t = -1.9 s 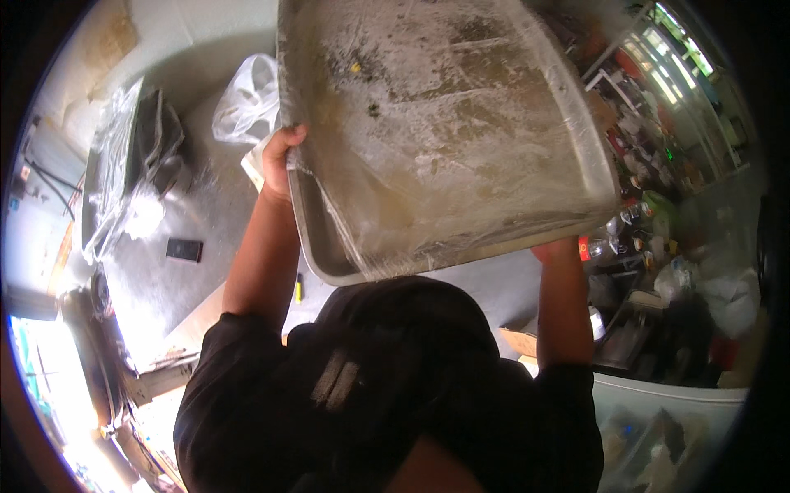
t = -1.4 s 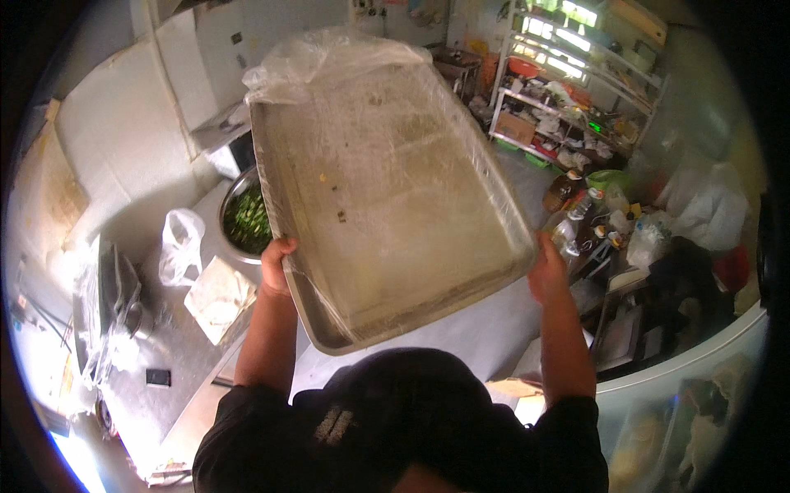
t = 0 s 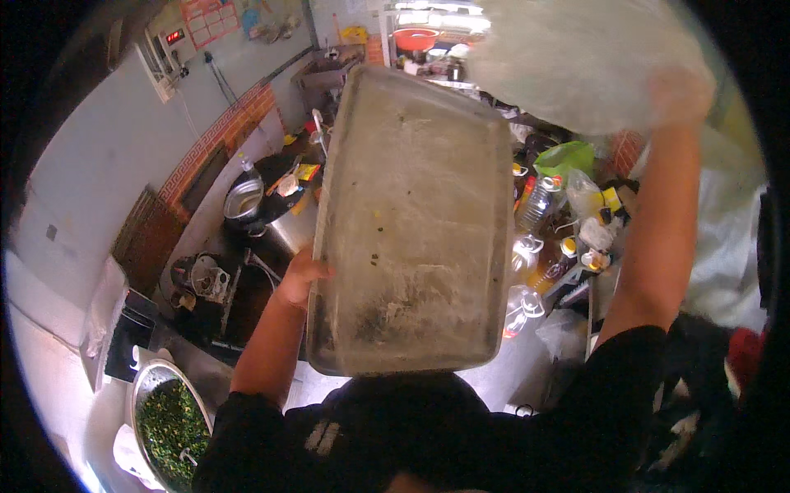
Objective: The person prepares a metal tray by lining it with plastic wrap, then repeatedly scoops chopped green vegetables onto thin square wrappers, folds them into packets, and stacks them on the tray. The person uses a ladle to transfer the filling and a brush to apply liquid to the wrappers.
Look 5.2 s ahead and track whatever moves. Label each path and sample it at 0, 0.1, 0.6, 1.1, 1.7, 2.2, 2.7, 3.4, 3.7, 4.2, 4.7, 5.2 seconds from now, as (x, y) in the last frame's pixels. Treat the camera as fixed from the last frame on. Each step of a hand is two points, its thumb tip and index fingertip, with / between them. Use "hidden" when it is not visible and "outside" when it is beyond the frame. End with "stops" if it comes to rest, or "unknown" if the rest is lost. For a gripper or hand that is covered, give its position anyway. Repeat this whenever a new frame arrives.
large rectangular metal tray: (413, 222) (397, 219) (347, 123) (386, 81) (384, 69) (373, 68) (339, 86) (322, 64) (340, 43) (343, 40) (338, 55) (343, 33)
clear plastic sheet: (580, 62) (579, 78) (528, 200) (475, 145) (453, 107) (430, 91) (421, 82) (395, 66) (370, 62) (355, 58) (356, 72) (382, 87)
left hand: (328, 268)/(346, 239) (322, 256)/(337, 232) (297, 152)/(307, 139) (331, 100)/(335, 96) (341, 86)/(344, 84) (335, 79)/(336, 81) (324, 86)/(320, 94) (319, 69)/(309, 69) (336, 44)/(329, 39) (340, 42)/(337, 39) (339, 48)/(335, 43) (345, 45)/(343, 40)
right hand: (672, 48)/(662, 36) (653, 67)/(643, 56) (572, 165)/(566, 164) (467, 104)/(453, 114) (436, 75)/(429, 82) (417, 77)/(411, 81) (406, 74)/(401, 76) (379, 64)/(378, 67) (355, 60)/(351, 62) (343, 54)/(337, 56) (343, 68)/(339, 71) (365, 89)/(361, 91)

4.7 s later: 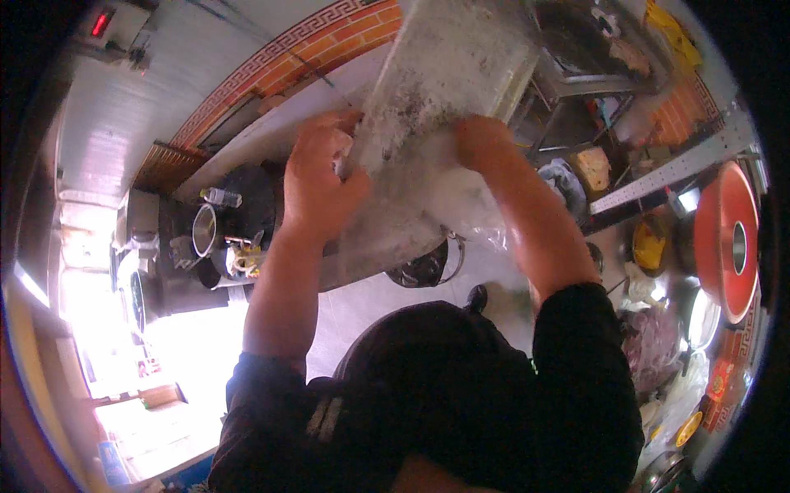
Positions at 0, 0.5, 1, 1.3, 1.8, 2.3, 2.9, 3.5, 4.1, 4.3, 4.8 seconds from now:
large rectangular metal tray: (426, 123) (261, 229) (158, 346) (164, 399) (172, 411) (147, 395) (139, 378) (135, 343) (140, 326) (145, 322) (132, 324)
clear plastic sheet: (457, 203) (434, 308) (230, 310) (202, 320) (205, 373) (176, 377) (156, 363) (159, 330) (156, 320) (156, 325) (132, 338)
left hand: (350, 166)/(351, 129) (183, 349)/(169, 347) (158, 436)/(148, 437) (171, 446)/(173, 448) (194, 457)/(197, 447) (169, 423)/(169, 420) (150, 399)/(151, 397) (139, 364)/(139, 362) (139, 349)/(142, 347) (145, 347)/(148, 345) (134, 348)/(136, 348)
right hand: (433, 163)/(432, 150) (381, 286)/(393, 268) (202, 339)/(203, 329) (182, 366)/(185, 367) (182, 385)/(183, 387) (156, 383)/(160, 383) (141, 367)/(146, 367) (142, 320)/(145, 314) (144, 306)/(142, 298) (144, 310)/(143, 304) (121, 328)/(123, 328)

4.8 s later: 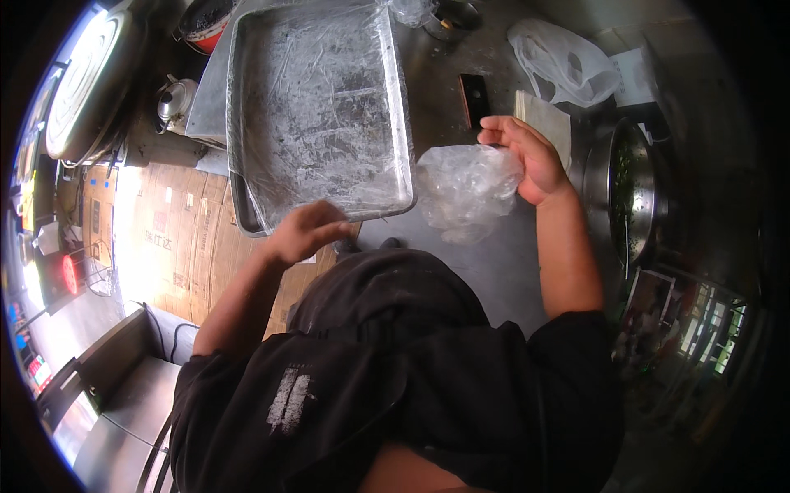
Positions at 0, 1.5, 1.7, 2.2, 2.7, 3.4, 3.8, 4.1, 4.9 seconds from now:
clear plastic sheet: (467, 187) (476, 260) (394, 207) (294, 72) (305, 59) (314, 63) (360, 9) stops
left hand: (344, 229)/(342, 225) (458, 213)/(451, 179) (385, 133)/(384, 114) (226, 55)/(231, 51) (251, 20)/(245, 12) (255, 20)/(253, 26) (219, 56)/(218, 60) (236, 106)/(228, 96) (452, 213)/(455, 198)
right hand: (510, 121)/(487, 122) (509, 169)/(502, 136) (414, 137)/(385, 114) (404, 41)/(401, 34) (388, 15)/(398, 4) (395, 11)/(408, 19) (388, 44)/(397, 24) (372, 106)/(369, 83) (543, 262)/(545, 253)

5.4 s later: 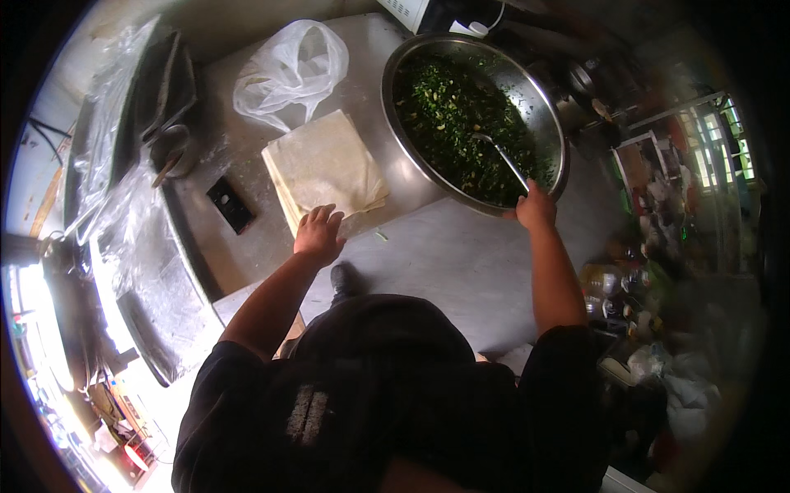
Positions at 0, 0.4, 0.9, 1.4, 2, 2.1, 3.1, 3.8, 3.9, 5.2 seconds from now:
metal ladle: (506, 160) (527, 151) (490, 118) (499, 124) (512, 131) (510, 131) (514, 107) (514, 122) (512, 121) (498, 141)
portion of chopped green vegetables: hidden hidden hidden hidden (481, 90) (478, 91) (496, 84) (482, 88) (481, 87) (456, 100)
left hand: (341, 239)/(341, 214) (327, 228)/(330, 223) (308, 239)/(303, 228) (309, 242)/(290, 224) (336, 225)/(331, 197) (336, 226)/(331, 198) (319, 230)/(318, 229) (300, 219)/(283, 220) (297, 216)/(279, 224) (287, 230)/(272, 237)
right hand: (525, 197)/(530, 182) (531, 178)/(533, 161) (497, 129)/(493, 122) (503, 127)/(496, 122) (528, 140)/(518, 133) (527, 141)/(517, 134) (512, 117)/(513, 113) (521, 127)/(512, 123) (525, 128)/(515, 124) (523, 154)/(509, 146)

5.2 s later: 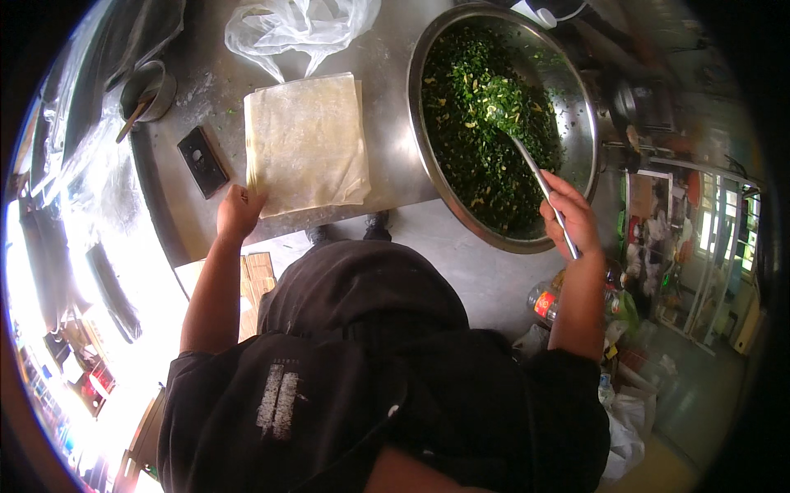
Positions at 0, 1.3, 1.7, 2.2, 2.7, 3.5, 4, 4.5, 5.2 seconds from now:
metal ladle: (531, 166) (346, 157) (374, 160) (379, 151) (559, 144) (549, 132) (554, 131) (559, 137) (366, 162)
portion of chopped green vegetables: (500, 102) (295, 131) (310, 141) stops
left hand: (264, 194)/(247, 198) (314, 149)/(268, 118) (316, 159)/(283, 121) (291, 171)/(261, 143) (416, 155)/(394, 141) (406, 124)/(385, 124) (424, 63)/(397, 68) (319, 154)/(301, 135) (311, 162)/(277, 128)
right hand: (553, 193)/(540, 175) (371, 192)/(361, 165) (395, 203)/(386, 175) (399, 203)/(395, 173) (552, 163)/(557, 148) (556, 143)/(549, 132) (560, 145)/(553, 134) (570, 159)/(561, 143) (390, 198)/(382, 170)

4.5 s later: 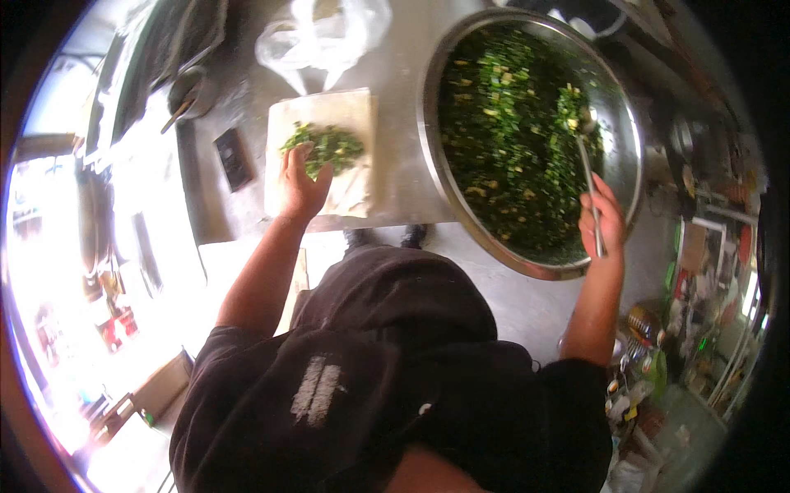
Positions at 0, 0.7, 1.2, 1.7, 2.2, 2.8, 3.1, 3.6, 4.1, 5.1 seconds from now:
metal ladle: (586, 166) (368, 177) (377, 174) (330, 190) (417, 177) (503, 157) (373, 157) (353, 157) (415, 206) (416, 215)
left hand: (327, 165)/(312, 146) (325, 171)/(295, 137) (320, 170)/(290, 137) (308, 162)/(287, 136) (302, 177)/(284, 147) (342, 202)/(344, 190) (328, 209)/(330, 200) (313, 214)/(316, 202) stops
right hand: (596, 192)/(590, 174) (385, 215)/(382, 186) (390, 220)/(389, 191) (353, 211)/(350, 194) (444, 226)/(437, 195) (497, 222)/(505, 190) (396, 202)/(383, 173) (378, 196)/(366, 169) (420, 240)/(428, 219) (425, 253)/(427, 231)

